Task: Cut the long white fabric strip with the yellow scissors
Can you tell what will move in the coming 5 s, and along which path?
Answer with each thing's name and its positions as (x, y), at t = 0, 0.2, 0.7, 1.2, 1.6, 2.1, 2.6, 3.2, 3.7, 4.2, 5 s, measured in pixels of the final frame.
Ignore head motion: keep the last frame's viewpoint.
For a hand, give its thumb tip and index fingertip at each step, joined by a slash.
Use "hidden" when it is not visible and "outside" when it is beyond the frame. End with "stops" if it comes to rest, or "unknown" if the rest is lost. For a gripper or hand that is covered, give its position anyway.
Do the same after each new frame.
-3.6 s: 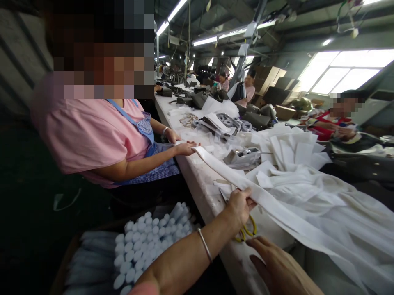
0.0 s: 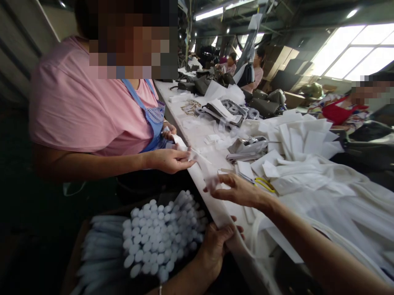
long white fabric strip: (246, 242) (245, 251) (233, 235) (236, 239) (231, 235) (233, 238) (234, 240) (235, 244) (240, 251) (241, 248) (248, 248)
short translucent white strip: (200, 161) (207, 180) (199, 186) (173, 178) (173, 178) (178, 176) (192, 182) (192, 182) (193, 179) (195, 175) hidden
left hand: (234, 225)/(233, 219) (239, 227)/(239, 227) (246, 240)/(247, 242) (252, 248)/(251, 239) (171, 180)/(168, 178) (180, 175)/(177, 178) (202, 199)/(200, 199) (206, 217)/(211, 222) (211, 217)/(216, 219) (205, 215)/(202, 203) (222, 205)/(223, 204)
right hand: (214, 196)/(212, 196) (234, 217)/(232, 219) (228, 232)/(226, 234) (223, 219)/(224, 204) (217, 224)/(219, 229) (217, 223)/(219, 226) (217, 219)/(222, 223) (213, 220)/(218, 224) (222, 227)/(220, 224) (218, 216)/(220, 220) (265, 192)/(261, 187)

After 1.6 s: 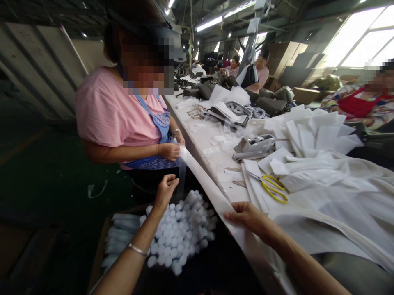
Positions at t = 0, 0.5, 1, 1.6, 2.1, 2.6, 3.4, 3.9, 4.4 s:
long white fabric strip: (237, 227) (239, 230) (241, 233) (242, 237) (246, 242) (247, 239) (253, 238) (252, 236) (248, 231)
yellow scissors: (267, 184) (267, 184) (267, 184) (267, 184) (267, 184) (267, 184) (264, 182) (287, 179) hidden
short translucent white strip: (182, 174) (186, 174) (199, 178) (198, 177) (199, 176) (201, 173) hidden hidden hidden
left hand: (180, 179)/(177, 178) (187, 174)/(186, 177) (208, 194)/(207, 196) (213, 210)/(217, 215) (218, 210)/(223, 213) (212, 209)/(209, 199) (227, 199)/(229, 199) (229, 203)/(230, 200) (230, 200)/(229, 194)
right hand: (223, 216)/(226, 222) (223, 216)/(226, 221) (224, 214)/(229, 218) (220, 214)/(225, 218) (228, 220)/(226, 218) (223, 209)/(226, 214) (273, 189)/(269, 185) (285, 187)/(277, 171) unknown

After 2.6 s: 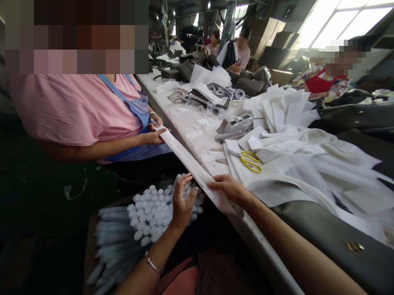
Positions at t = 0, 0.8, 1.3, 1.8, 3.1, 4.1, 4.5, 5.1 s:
long white fabric strip: (227, 205) (231, 203) (230, 201) (228, 199) (225, 197) (218, 195) (219, 196) (223, 199)
yellow scissors: (246, 159) (243, 157) (259, 151) hidden (231, 163) (220, 167) (222, 166) (221, 169)
left hand: (196, 186)/(193, 178) (209, 175)/(211, 175) (211, 178)/(212, 177) (212, 176)/(211, 172) (210, 175)/(216, 179) (206, 177)/(213, 179) (209, 178)/(216, 181) (209, 180)/(218, 182)
right hand: (206, 184)/(209, 189) (249, 162)/(246, 159) (258, 158)/(252, 146) unknown

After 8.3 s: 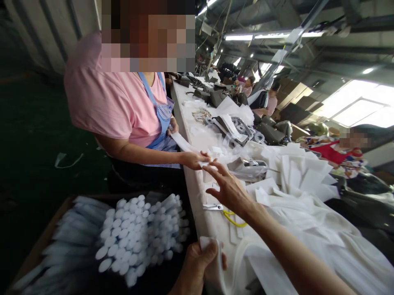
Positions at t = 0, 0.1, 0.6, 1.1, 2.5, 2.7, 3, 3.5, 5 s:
long white fabric strip: (231, 270) (230, 272) (229, 277) (237, 266) (314, 286) outside outside (287, 260) outside
left hand: (215, 241)/(223, 249) (214, 243)/(222, 251) (216, 244)/(220, 251) (228, 235)/(228, 246) (311, 270)/(295, 259) outside/(321, 287) (331, 281)/(320, 282) (304, 252)/(299, 249) unknown
right hand: (209, 189)/(204, 167) (211, 181)/(207, 165) (218, 174)/(225, 169) (253, 177)/(251, 182) unknown

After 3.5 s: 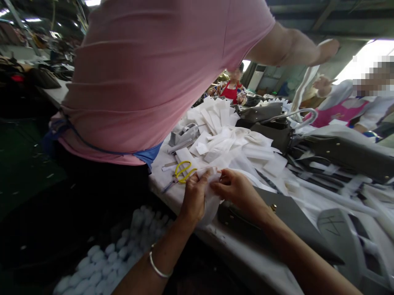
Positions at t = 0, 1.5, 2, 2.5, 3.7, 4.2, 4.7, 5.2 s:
long white fabric strip: (212, 180) (230, 83) (175, 84) (168, 136) (168, 182) (181, 178) (171, 183) (157, 199)
left hand: (212, 169)/(215, 168) outside (190, 164)/(201, 147) (154, 203)/(172, 196) (196, 171)/(201, 166) (172, 119)/(166, 110) (173, 126)/(174, 119) (144, 132)/(141, 128)

